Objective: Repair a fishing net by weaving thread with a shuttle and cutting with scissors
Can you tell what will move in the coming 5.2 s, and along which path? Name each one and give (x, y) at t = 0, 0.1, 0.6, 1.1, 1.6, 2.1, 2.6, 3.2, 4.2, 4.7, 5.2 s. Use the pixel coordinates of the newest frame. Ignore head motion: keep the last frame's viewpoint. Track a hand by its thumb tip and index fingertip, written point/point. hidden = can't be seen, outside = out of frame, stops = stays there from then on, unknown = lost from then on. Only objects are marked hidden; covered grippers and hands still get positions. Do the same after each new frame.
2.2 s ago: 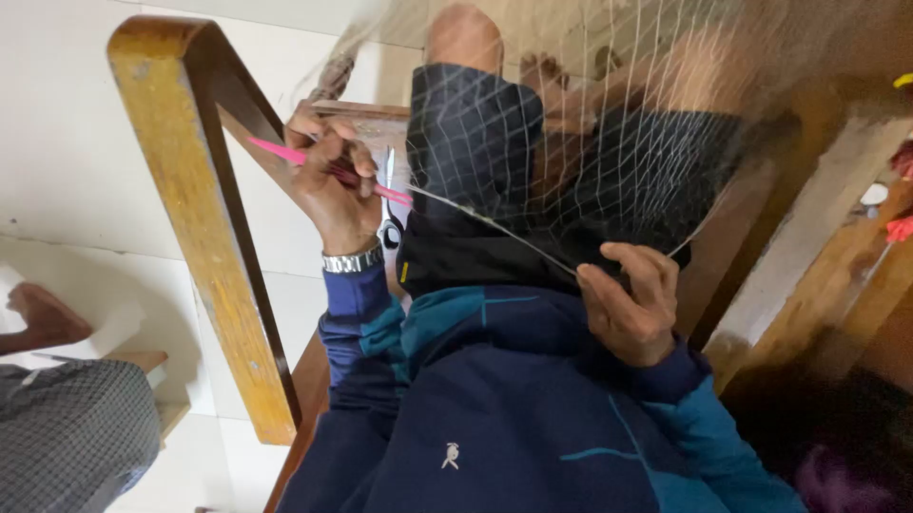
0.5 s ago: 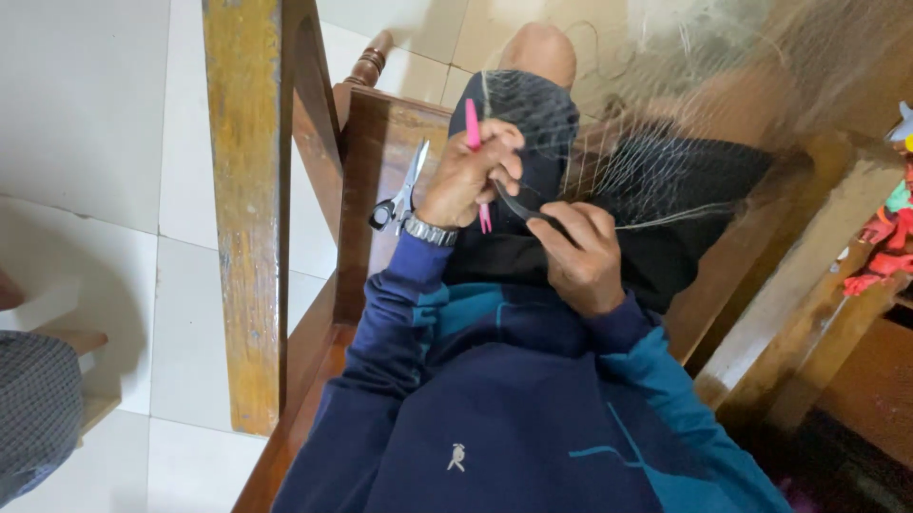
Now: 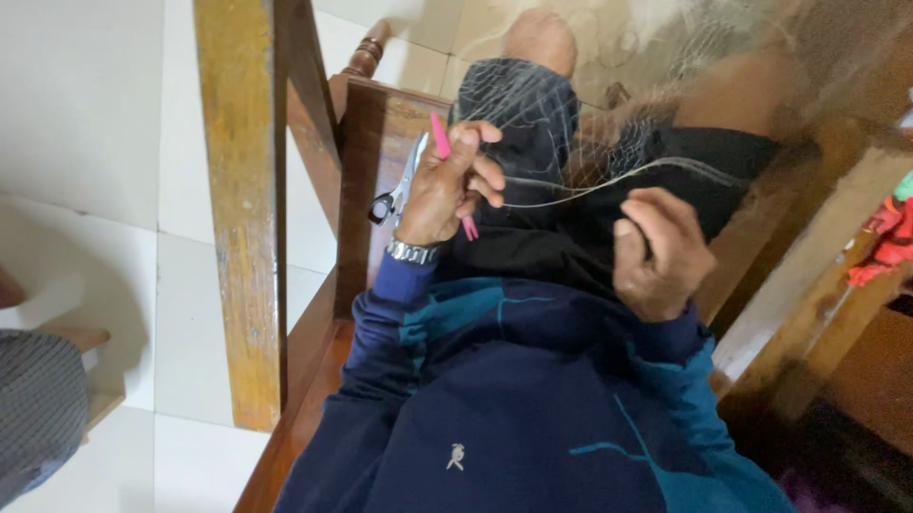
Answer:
pink netting shuttle: (452, 174) (446, 172) (418, 167) (456, 184) (443, 167) (441, 148) (499, 145) (469, 157) (437, 134) (440, 173) (441, 144)
fishing net with edge cord: (621, 107) (626, 91) (623, 89) (629, 102) (631, 95) (628, 76) (679, 78) (677, 32) (672, 4) (703, 15) (683, 37)
left hand: (470, 133)/(492, 134) (462, 130)/(487, 133) (430, 120)/(451, 138) (481, 152)/(497, 154) (453, 121)/(464, 134) (465, 123)/(469, 119) (537, 125)/(532, 123) (497, 131)/(495, 129) (464, 107)/(469, 103) (473, 166)/(474, 153) (466, 109)/(470, 107)
right hand: (620, 220)/(624, 202) (667, 197)/(681, 173) (696, 210)/(694, 210) (754, 254)/(748, 248) (703, 238)/(695, 248) (690, 198)/(679, 198) (713, 222)/(716, 214) (702, 209)/(749, 175) (541, 206)/(528, 189) (500, 203)/(507, 177) (504, 226)/(508, 226)

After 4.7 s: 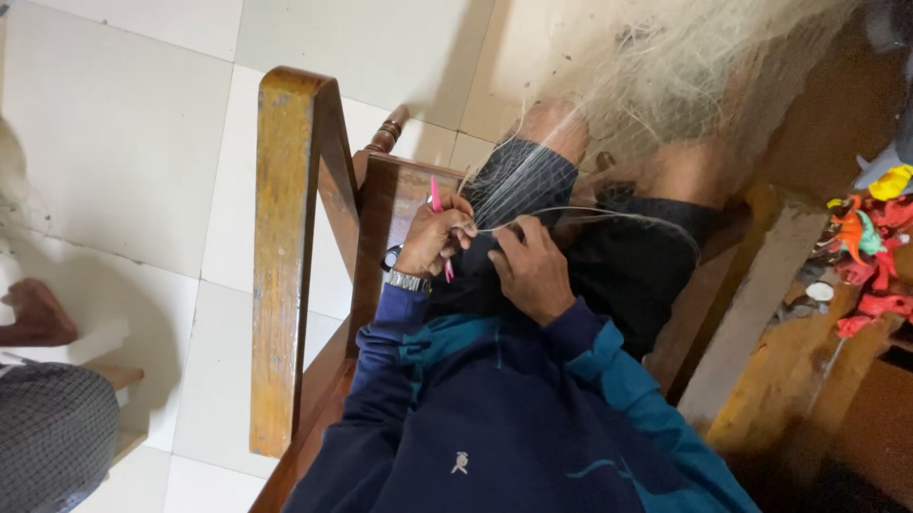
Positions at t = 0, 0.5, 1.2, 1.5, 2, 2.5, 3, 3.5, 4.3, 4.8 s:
pink netting shuttle: (441, 227) (444, 203) (396, 145) (388, 125) (419, 210) (432, 227) (406, 205) (376, 180) (365, 145) (379, 223)
fishing net with edge cord: (642, 107) (631, 122) (616, 126) (621, 127) (632, 141) (657, 132) (617, 134) (612, 112) (615, 126) (634, 138)
left hand: (468, 220)/(470, 211) (464, 176)/(468, 174) (417, 144)/(417, 133) (411, 129)/(417, 108) (441, 232)/(447, 222) (442, 228)/(450, 226) (435, 222)/(446, 224) (413, 179)/(406, 166) (390, 136)/(392, 131) (418, 212)/(416, 212)
right hand: (490, 250)/(495, 229) (494, 270)/(498, 270) (486, 268)/(484, 248) (485, 266)/(486, 238) (485, 275)/(483, 244) (515, 278)/(513, 248) (469, 277)/(473, 228) (472, 269)/(472, 222) (481, 305)/(477, 276) (502, 311)/(498, 280)

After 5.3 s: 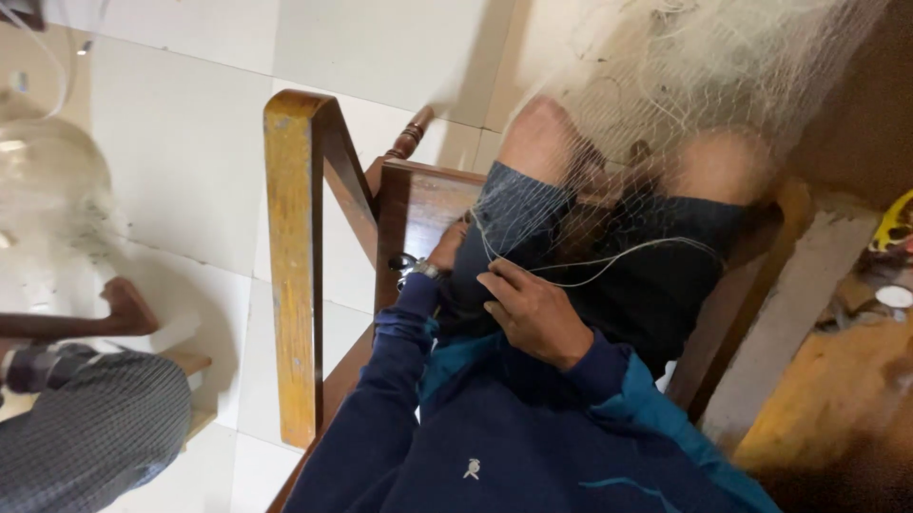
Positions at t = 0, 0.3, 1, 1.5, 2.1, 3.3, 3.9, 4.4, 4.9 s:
pink netting shuttle: (396, 221) (403, 217) (421, 209) (455, 225) (477, 239) (494, 243) (485, 239) (490, 241) (490, 244)
fishing net with edge cord: (649, 128) (621, 113) (591, 110) (620, 118) (616, 114) (621, 115) (627, 125) (629, 123) (610, 120)
left hand: (484, 226)/(486, 221) (459, 221)/(461, 227) (452, 222)/(457, 212) (485, 216)/(472, 211) (502, 237)/(504, 222) (520, 246)/(521, 238) (509, 233)/(511, 226) (514, 236)/(518, 230) (513, 242)/(516, 237)
right hand: (486, 305)/(482, 275) (472, 283)/(466, 253) (485, 276)/(475, 243) (464, 322)/(451, 299) (571, 281)/(572, 258) (706, 259)/(706, 249) (729, 270)/(744, 262) (713, 269)/(747, 259) (695, 265)/(685, 250)

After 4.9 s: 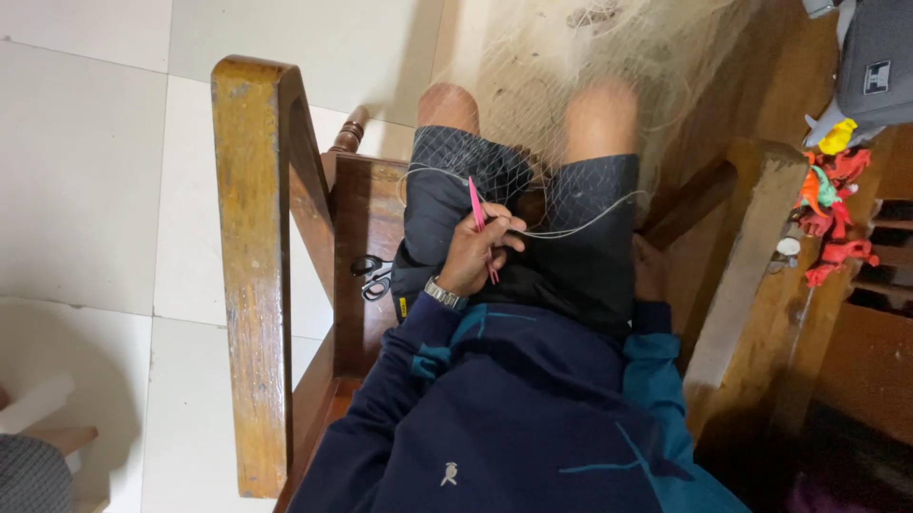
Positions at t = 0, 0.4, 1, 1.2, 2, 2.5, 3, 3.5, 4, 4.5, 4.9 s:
pink netting shuttle: (481, 225) (479, 228) (480, 223) (484, 219) (482, 225) (476, 210) (485, 217) (563, 228) (559, 265) (528, 203) (528, 199)
black-handled scissors: (375, 275) (375, 275) (375, 275) (375, 275) (375, 275) (375, 275) (375, 275) (356, 281) (368, 232) (336, 243) (300, 252)
fishing net with edge cord: (564, 107) (565, 112) (567, 105) (571, 118) (575, 109) (552, 115) (580, 99) stops
left hand: (505, 220)/(507, 215) (505, 222)/(506, 218) (507, 216)/(506, 213) (511, 208)/(514, 208) (504, 215)/(506, 206) (498, 209)/(507, 202) (359, 243)/(351, 222) (366, 304)/(353, 292) (375, 221)/(369, 208) (348, 230)/(336, 218) (303, 234)/(296, 227)
right hand: (651, 236)/(637, 225) (617, 202)/(619, 198) (634, 221)/(641, 215) (649, 251)/(661, 243) (513, 262)/(516, 262) (491, 255)/(497, 240) (495, 255)/(492, 252) (558, 262)/(554, 257) (583, 293)/(579, 284) (529, 229)/(531, 225) (523, 225)/(525, 219)

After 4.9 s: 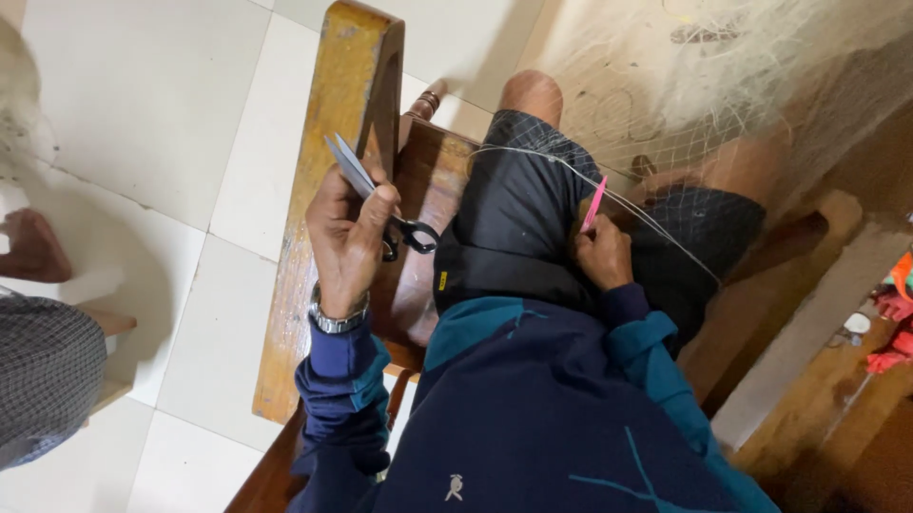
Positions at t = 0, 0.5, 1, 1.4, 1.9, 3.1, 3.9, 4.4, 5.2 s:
pink netting shuttle: (593, 208) (571, 229) (577, 242) (585, 256) hidden hidden hidden hidden hidden
black-handled scissors: (378, 202) (517, 216) (584, 241) (628, 278) (710, 284) (667, 274) (651, 287) (646, 294) (652, 301)
fishing net with edge cord: (671, 107) (671, 107) (671, 107) (671, 107) (680, 133) (659, 144) (648, 146) (645, 144) (654, 147)
left hand: (388, 184)/(382, 177) (526, 189)/(527, 191) (584, 211)/(591, 209) (585, 207)/(591, 208) (615, 205)/(617, 182) (590, 223)/(592, 226) (589, 223)/(592, 227) (590, 226)/(593, 228) (601, 243)/(600, 230)
right hand: (583, 232)/(585, 227) (574, 259)/(583, 259) (604, 277)/(582, 266) (613, 323)/(593, 284) (662, 329)/(676, 282) (627, 308)/(641, 272) (632, 328)/(627, 290) (629, 341)/(626, 304) (634, 346)/(630, 310)

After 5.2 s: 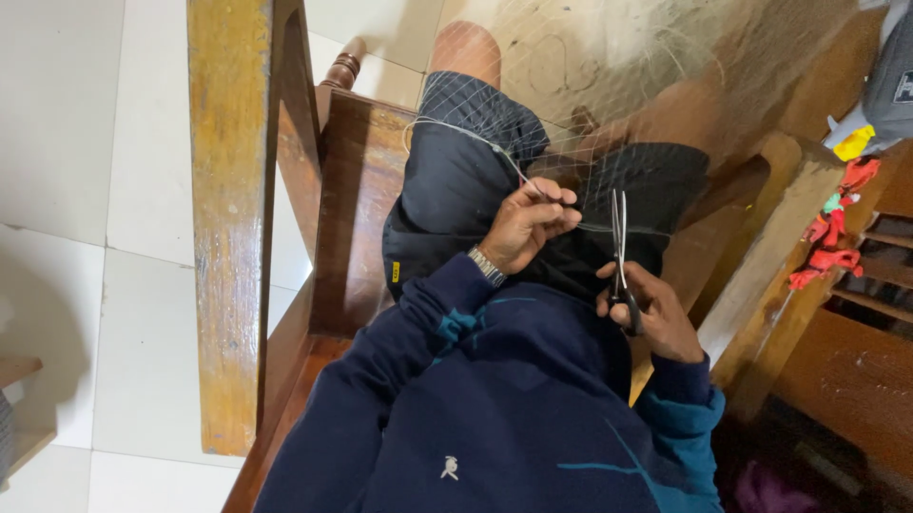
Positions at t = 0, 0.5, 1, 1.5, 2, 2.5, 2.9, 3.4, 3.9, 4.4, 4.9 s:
black-handled scissors: (621, 265) (626, 273) (612, 279) (592, 262) (593, 261) (589, 250) (612, 266) (607, 281) (615, 281) (610, 282) (624, 281)
fishing net with edge cord: (606, 100) (604, 105) (600, 104) (600, 101) (602, 101) (601, 103) (604, 103) (616, 103) (617, 102) (621, 88) (619, 91)
left hand: (560, 208)/(558, 194) (560, 210)/(557, 196) (545, 201)/(538, 189) (543, 205)/(537, 194) (542, 206)/(535, 196) (543, 207)/(536, 197) (537, 199)/(531, 189) stops
right hand: (607, 313)/(598, 274) (617, 316)/(605, 282) (610, 323)/(595, 292) (585, 298)/(577, 275) (589, 299)/(580, 280) (584, 284)/(578, 268) (616, 302)/(595, 281) (634, 321)/(583, 298) (629, 324)/(597, 302) (628, 328)/(587, 303) (635, 327)/(600, 302)

